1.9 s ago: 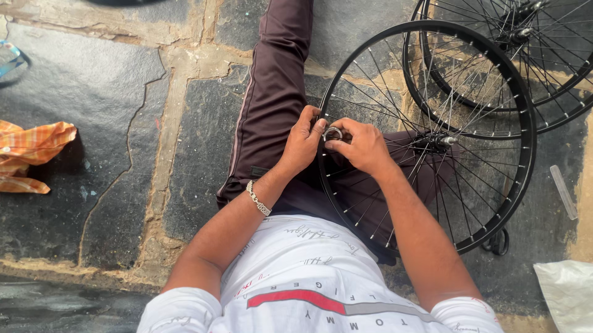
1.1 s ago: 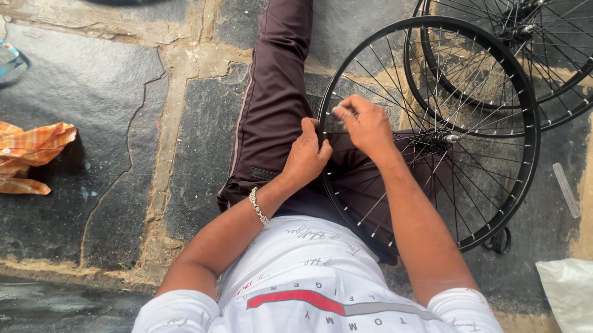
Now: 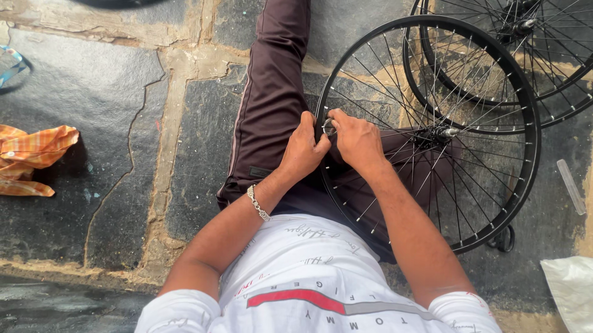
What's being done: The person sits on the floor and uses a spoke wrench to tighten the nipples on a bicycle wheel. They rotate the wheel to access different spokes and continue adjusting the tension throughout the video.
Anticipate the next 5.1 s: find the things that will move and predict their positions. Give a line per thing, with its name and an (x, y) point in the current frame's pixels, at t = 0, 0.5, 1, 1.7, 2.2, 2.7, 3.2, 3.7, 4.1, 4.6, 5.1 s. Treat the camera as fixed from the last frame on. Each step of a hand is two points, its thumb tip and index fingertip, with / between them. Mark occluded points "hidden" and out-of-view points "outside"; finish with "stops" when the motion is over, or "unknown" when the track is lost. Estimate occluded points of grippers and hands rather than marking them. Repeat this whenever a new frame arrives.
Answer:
round silver spoke wrench: (330, 128) (328, 125) (330, 124) (343, 97) (341, 107) (331, 122) (331, 123) (333, 122) (344, 103) (344, 97) (342, 97)
left hand: (324, 134)/(313, 125) (324, 134)/(312, 125) (323, 134)/(312, 124) (334, 104)/(325, 92) (325, 131)/(313, 117) (325, 133)/(312, 121) (324, 133)/(312, 121) (326, 133)/(313, 120) (337, 113)/(326, 94) (331, 129)/(319, 111) (329, 132)/(318, 117)
right hand: (334, 122)/(332, 118) (333, 121)/(330, 116) (330, 132)/(329, 120) (341, 106)/(346, 99) (342, 110)/(347, 106) (333, 113)/(334, 114) (333, 114)/(335, 120) (329, 131)/(334, 113) (339, 114)/(347, 94) (336, 105)/(349, 86) (343, 94)/(344, 94)

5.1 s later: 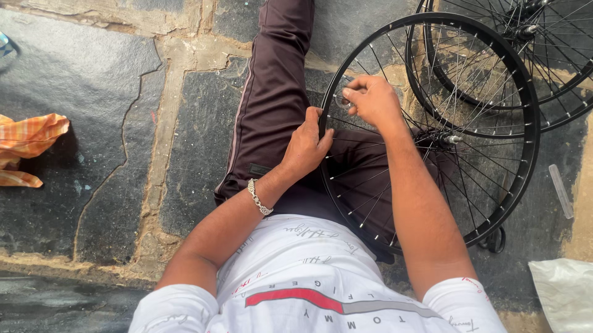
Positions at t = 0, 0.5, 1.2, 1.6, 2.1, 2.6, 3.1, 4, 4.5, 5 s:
round silver spoke wrench: (345, 97) (341, 115) (334, 120) (334, 120) (335, 119) (332, 118) (336, 116) (359, 90) (338, 119) (336, 120)
left hand: (330, 131)/(320, 116) (331, 129)/(319, 114) (330, 130)/(319, 116) (330, 130)/(319, 117) (329, 132)/(319, 118) (330, 131)/(319, 116) (334, 131)/(319, 116) (331, 126)/(327, 94) stops
right hand: (346, 94)/(346, 94) (342, 120)/(345, 113) (341, 112)/(340, 114) (339, 112)/(335, 118) (340, 110)/(337, 118) (339, 110)/(338, 109) (333, 123)/(340, 111) (358, 93)/(365, 93) (341, 113)/(343, 110) (338, 113)/(337, 119)

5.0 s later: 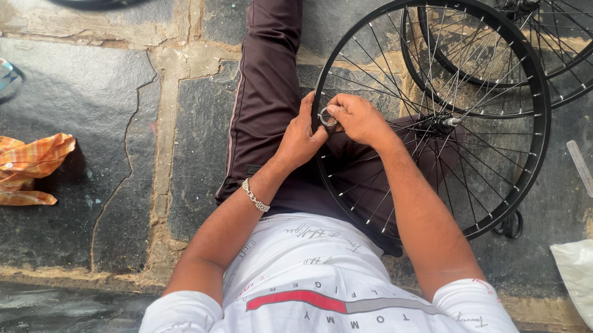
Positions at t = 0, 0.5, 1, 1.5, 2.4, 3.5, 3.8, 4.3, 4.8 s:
round silver spoke wrench: (328, 116) (332, 113) (343, 90) (332, 105) (327, 112) (356, 69) (342, 96) (334, 104) (334, 104)
left hand: (322, 128)/(312, 89) (331, 134)/(318, 86) (328, 132)/(314, 121) (327, 126)/(312, 113) (326, 126)/(312, 114) (341, 108)/(331, 92) (325, 115)/(317, 101) (329, 117)/(316, 103) (329, 118)/(317, 105)
right hand: (329, 108)/(330, 114) (327, 121)/(332, 108) (340, 94)/(343, 92) (331, 108)/(335, 100) (332, 105)/(331, 100) (360, 68)/(365, 68) (343, 98)/(348, 91) (338, 94)/(340, 101) (336, 95)/(340, 102)

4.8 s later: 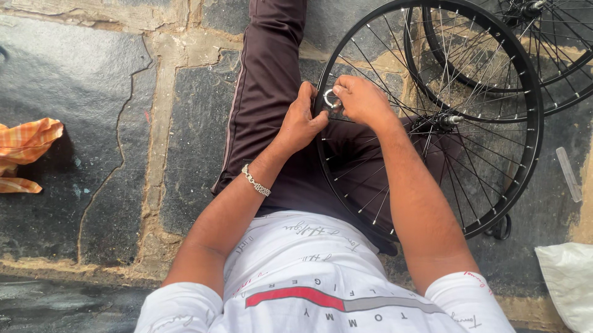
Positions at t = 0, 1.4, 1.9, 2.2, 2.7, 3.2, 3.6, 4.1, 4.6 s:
black spoked bicycle wheel: (430, 119) (431, 120) (430, 117) (435, 126) (429, 105) (428, 102) (451, 123) (447, 143) (433, 128)
round silver spoke wrench: (333, 98) (335, 110) (345, 111) (346, 82) (361, 82) (345, 63) (329, 43) (341, 89) (355, 92)
left hand: (327, 112)/(315, 98) (327, 135)/(315, 102) (328, 132)/(316, 102) (337, 84)/(337, 76) (361, 89)/(361, 75) (347, 84)/(347, 80) (326, 43)/(329, 33) (342, 81)/(341, 73) (354, 93)/(353, 81)
right hand: (336, 89)/(339, 96) (332, 101)/(334, 104) (335, 96)/(336, 98) (386, 94)/(389, 92) (359, 101)/(371, 97) (354, 101)/(365, 98) (365, 98)/(377, 97) (377, 93)/(381, 92) (363, 94)/(361, 89)

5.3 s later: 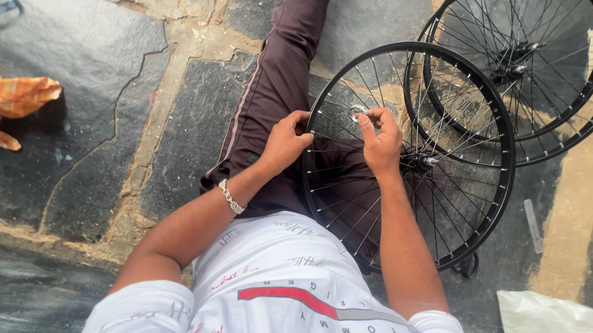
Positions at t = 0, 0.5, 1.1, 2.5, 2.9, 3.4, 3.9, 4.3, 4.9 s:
black spoked bicycle wheel: (410, 159) (401, 158) (396, 158) (397, 157) (397, 157) (410, 160) (406, 154) (399, 157) (398, 157)
round silver spoke wrench: (359, 114) (329, 107) (323, 111) (317, 130) (318, 130) (324, 131) (340, 107) (341, 100) (324, 119)
left hand: (308, 137)/(310, 120) (311, 141)/(315, 109) (307, 141)/(313, 109) (309, 138)/(307, 121) (309, 140)/(306, 121) (314, 140)/(310, 122) (321, 149)/(318, 109) (316, 143)/(311, 119) (314, 143)/(308, 119)
right hand: (361, 115)/(363, 117) (332, 110)/(336, 105) (328, 114)/(326, 110) (321, 123)/(321, 126) (322, 121)/(319, 129) (319, 135)/(318, 128) (331, 112)/(343, 100) (347, 99)/(347, 93) (328, 115)/(328, 112)

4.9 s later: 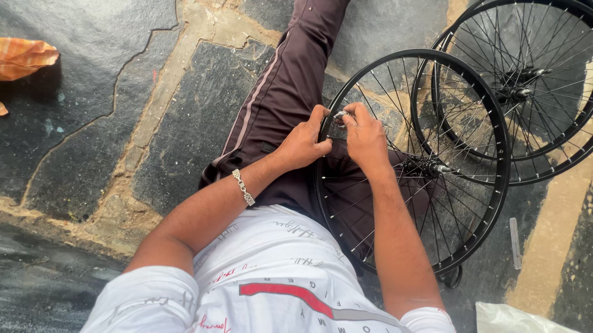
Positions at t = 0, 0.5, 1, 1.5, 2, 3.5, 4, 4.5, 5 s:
round silver spoke wrench: (342, 118) (342, 118) (348, 113) (355, 106) (346, 122) (340, 128) (338, 126) (367, 109) (346, 122)
left hand: (329, 141)/(326, 116) (328, 142)/(326, 117) (335, 150)/(335, 109) (331, 150)/(328, 121) (329, 151)/(324, 124) (327, 151)/(323, 125) (326, 151)/(323, 122) (331, 151)/(319, 126) (331, 137)/(321, 120)
right hand: (347, 115)/(347, 111) (336, 125)/(344, 114) (348, 113)/(352, 107) (357, 106)/(362, 102) (349, 125)/(352, 119) (338, 132)/(345, 126) (332, 133)/(342, 120) (361, 111)/(368, 115) (348, 121)/(347, 118)

